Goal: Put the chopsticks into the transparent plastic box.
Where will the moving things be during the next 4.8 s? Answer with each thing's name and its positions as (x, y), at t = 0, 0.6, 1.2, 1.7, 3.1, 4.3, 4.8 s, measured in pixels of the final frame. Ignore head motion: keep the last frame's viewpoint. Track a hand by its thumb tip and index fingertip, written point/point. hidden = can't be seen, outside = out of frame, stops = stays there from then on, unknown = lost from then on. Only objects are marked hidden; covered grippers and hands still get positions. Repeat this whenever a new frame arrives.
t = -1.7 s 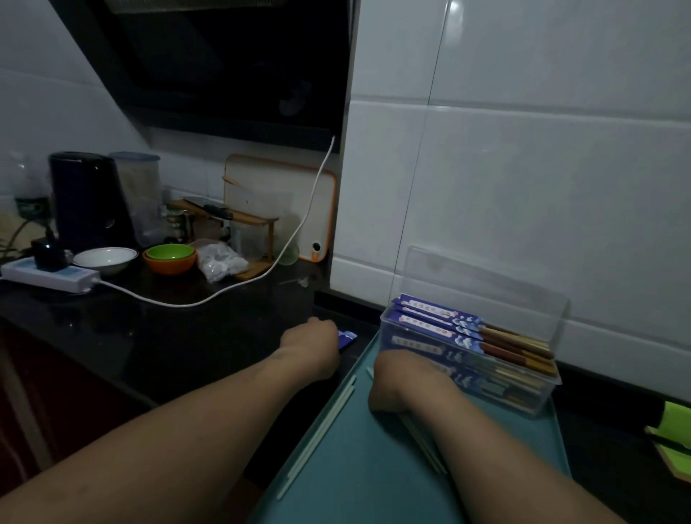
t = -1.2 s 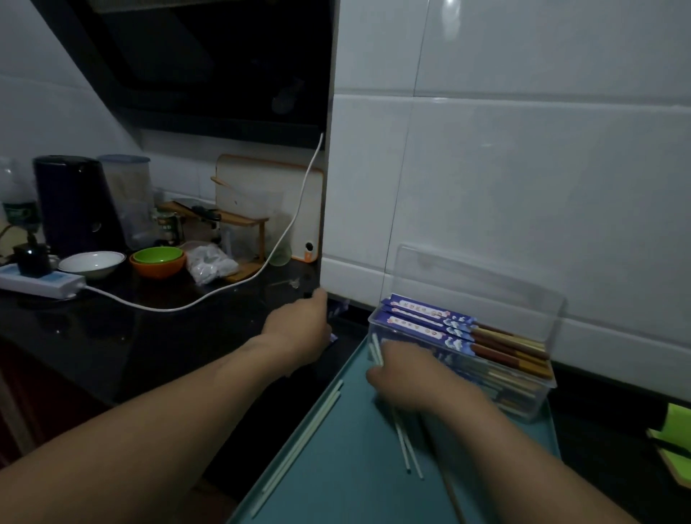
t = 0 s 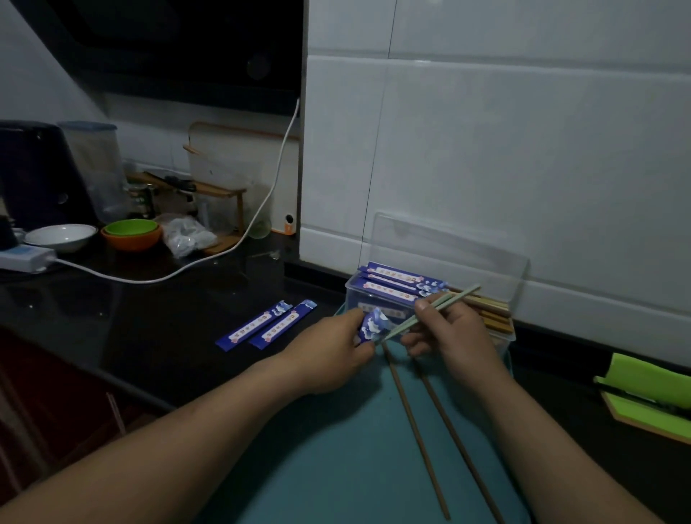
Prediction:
pale green chopstick pair: (432, 311) (433, 308) (428, 310) (439, 290) (403, 319) (446, 341) hidden
blue paper chopstick sleeve: (369, 326) (363, 330) (370, 330) (366, 328) (353, 354) (391, 340) (404, 348)
left hand: (373, 344)/(366, 339) (374, 339)/(362, 342) (387, 338)/(373, 334) (379, 338)/(371, 327) (381, 337)/(370, 349) (395, 350)/(395, 330) (368, 317)/(369, 287)
right hand: (415, 304)/(413, 311) (425, 291)/(430, 301) (403, 308)/(397, 316) (436, 273)/(432, 284) (430, 277)/(413, 282) (422, 332)/(430, 318) (430, 297)/(430, 298)

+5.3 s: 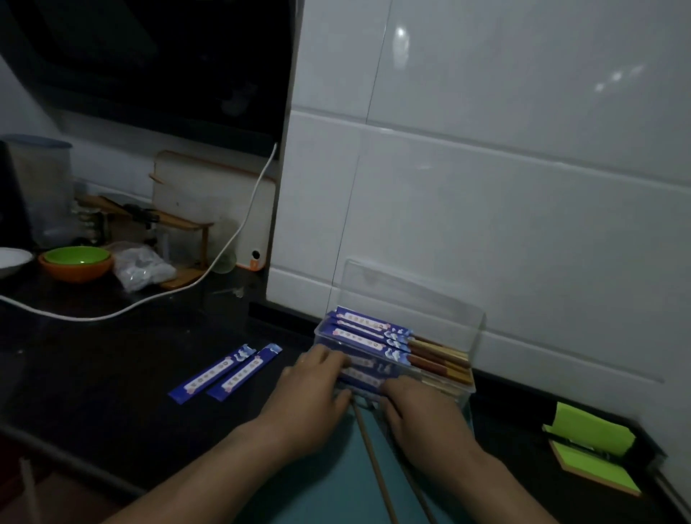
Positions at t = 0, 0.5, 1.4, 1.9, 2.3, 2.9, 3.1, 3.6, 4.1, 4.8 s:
pale green chopstick pair: hidden hidden (244, 458) (244, 458) (244, 462) (331, 484) (330, 482) (338, 373) (367, 357) (418, 338)
blue paper chopstick sleeve: (366, 368) (361, 339) hidden hidden hidden hidden hidden hidden hidden hidden
blue paper chopstick sleeve: (245, 372) (245, 372) (248, 367) (258, 345) (242, 342) (241, 368) (243, 364) (271, 359) (318, 371) (319, 380)
left hand: (350, 387)/(352, 366) (332, 357)/(332, 322) (245, 381)/(230, 366) (245, 357)/(240, 357) (239, 360)/(235, 364) (252, 380)/(239, 392) (256, 383)/(250, 408) (279, 389)/(291, 391) (311, 373)/(318, 400) (330, 391)/(326, 390)
right hand: (377, 398)/(377, 396) (403, 333)/(387, 328) (299, 381)/(286, 364) (309, 391)/(306, 398) (268, 412)/(287, 418) (287, 439)/(301, 431) (287, 439)/(307, 435) (339, 345)/(348, 359) (359, 345)/(356, 362) (419, 324)/(408, 335)

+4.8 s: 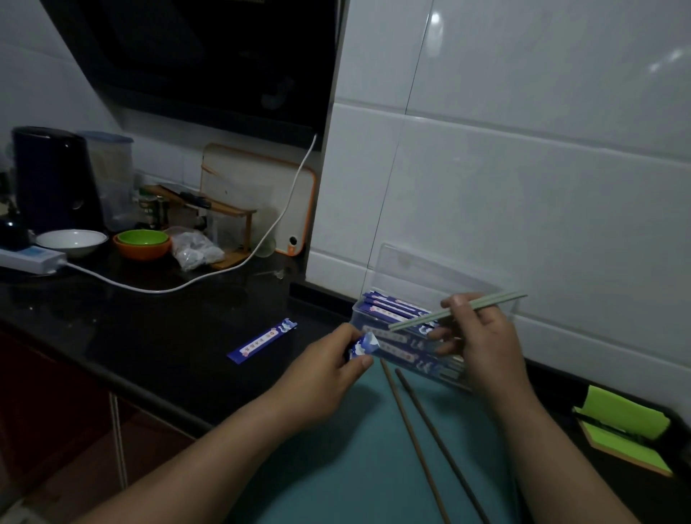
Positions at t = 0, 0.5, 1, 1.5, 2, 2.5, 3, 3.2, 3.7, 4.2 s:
pale green chopstick pair: (453, 312) (431, 316) (397, 341) (405, 348) hidden hidden hidden hidden hidden hidden
brown wooden chopstick pair: (430, 443) (430, 443) (430, 443) (430, 443) (430, 443) (430, 443) (430, 443) (430, 443) (430, 443) (418, 459)
blue paper chopstick sleeve: (362, 346) (356, 347) (352, 352) (342, 358) (393, 347) (405, 314) hidden hidden hidden hidden
blue paper chopstick sleeve: (261, 341) (261, 341) (261, 341) (261, 341) (261, 341) (261, 341) (261, 341) (261, 341) (278, 332) (294, 308)
left hand: (371, 357)/(368, 354) (366, 358)/(364, 354) (373, 355)/(363, 357) (393, 357)/(393, 326) (394, 342)/(406, 330) (396, 318)/(397, 284) (396, 327)/(392, 291) (373, 332)/(381, 299) (279, 345)/(267, 329) (289, 328)/(284, 323)
right hand: (454, 300)/(443, 309) (430, 304)/(417, 315) (421, 316)/(406, 326) (390, 340)/(394, 354) (404, 356)/(405, 346) (434, 314)/(428, 310) (424, 311)/(424, 293) (412, 309)/(410, 303) (349, 364)/(347, 369) (373, 360)/(375, 368)

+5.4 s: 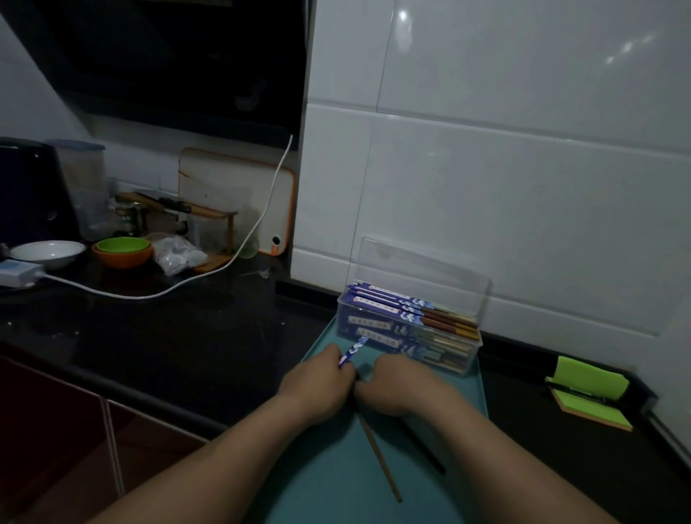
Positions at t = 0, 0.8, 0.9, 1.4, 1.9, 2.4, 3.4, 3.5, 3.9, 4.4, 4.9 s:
brown wooden chopstick pair: (390, 438) (400, 315) (402, 319) (433, 310) (464, 287) (446, 290) (400, 353) (403, 346) (418, 343) (422, 326) (429, 295)
blue paper chopstick sleeve: (350, 353) (364, 363) (364, 364) (358, 339) (359, 344) (367, 352) (353, 364) (356, 350) (357, 351) (369, 325) (388, 289)
left hand: (349, 358)/(338, 370) (367, 376)/(367, 391) (366, 377)/(369, 391) (358, 338)/(371, 361) (363, 358)/(367, 348) (374, 364)/(379, 350) (377, 372)/(371, 352) (363, 347)/(353, 322) (332, 331)/(334, 351) (341, 300)/(343, 307) (364, 281)/(362, 264)
right hand: (358, 381)/(373, 386) (385, 328)/(383, 331) (380, 332)/(381, 345) (422, 307)/(416, 317) (448, 287)/(439, 295) (425, 288)/(422, 302) (419, 332)/(424, 351) (432, 329)/(437, 348) (447, 324)/(447, 341) (430, 348)/(433, 342) (430, 313)/(434, 314)

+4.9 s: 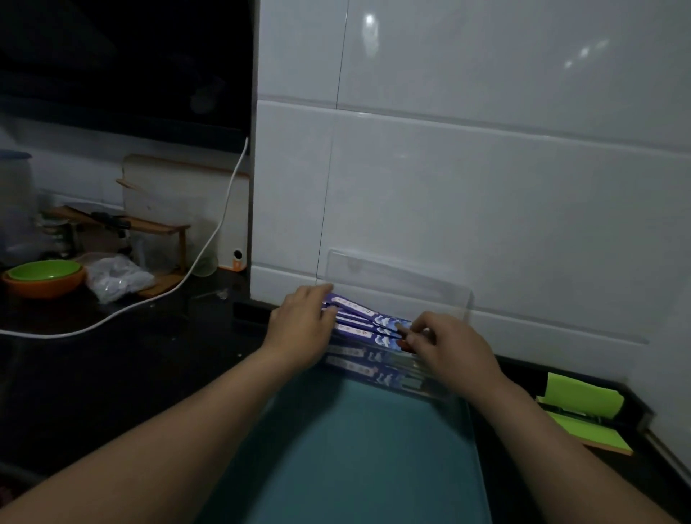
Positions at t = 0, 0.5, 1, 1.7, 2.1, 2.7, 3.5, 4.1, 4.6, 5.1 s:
blue paper chopstick sleeve: (358, 311) (376, 318) (378, 321) (376, 324) (376, 323) hidden hidden hidden hidden hidden
transparent plastic box with hinged lid: (391, 331) (391, 331) (391, 331) (391, 331) (391, 331) (389, 330) (388, 351) stops
left hand: (332, 302)/(329, 281) (360, 316)/(357, 310) (361, 324)/(362, 302) (361, 332)/(365, 311) (354, 325)/(359, 310) (360, 312)/(360, 311) (365, 341)/(364, 314) (358, 338)/(362, 316) (361, 337)/(361, 323) (375, 349)/(372, 311)
right hand: (407, 335)/(413, 335) (403, 330)/(395, 325) (390, 340)/(396, 332) (382, 340)/(392, 323) (395, 327)/(394, 317) (388, 320)/(413, 259) (426, 361)/(422, 334) (419, 365)/(417, 338) (402, 347)/(422, 343) (393, 354)/(402, 315)

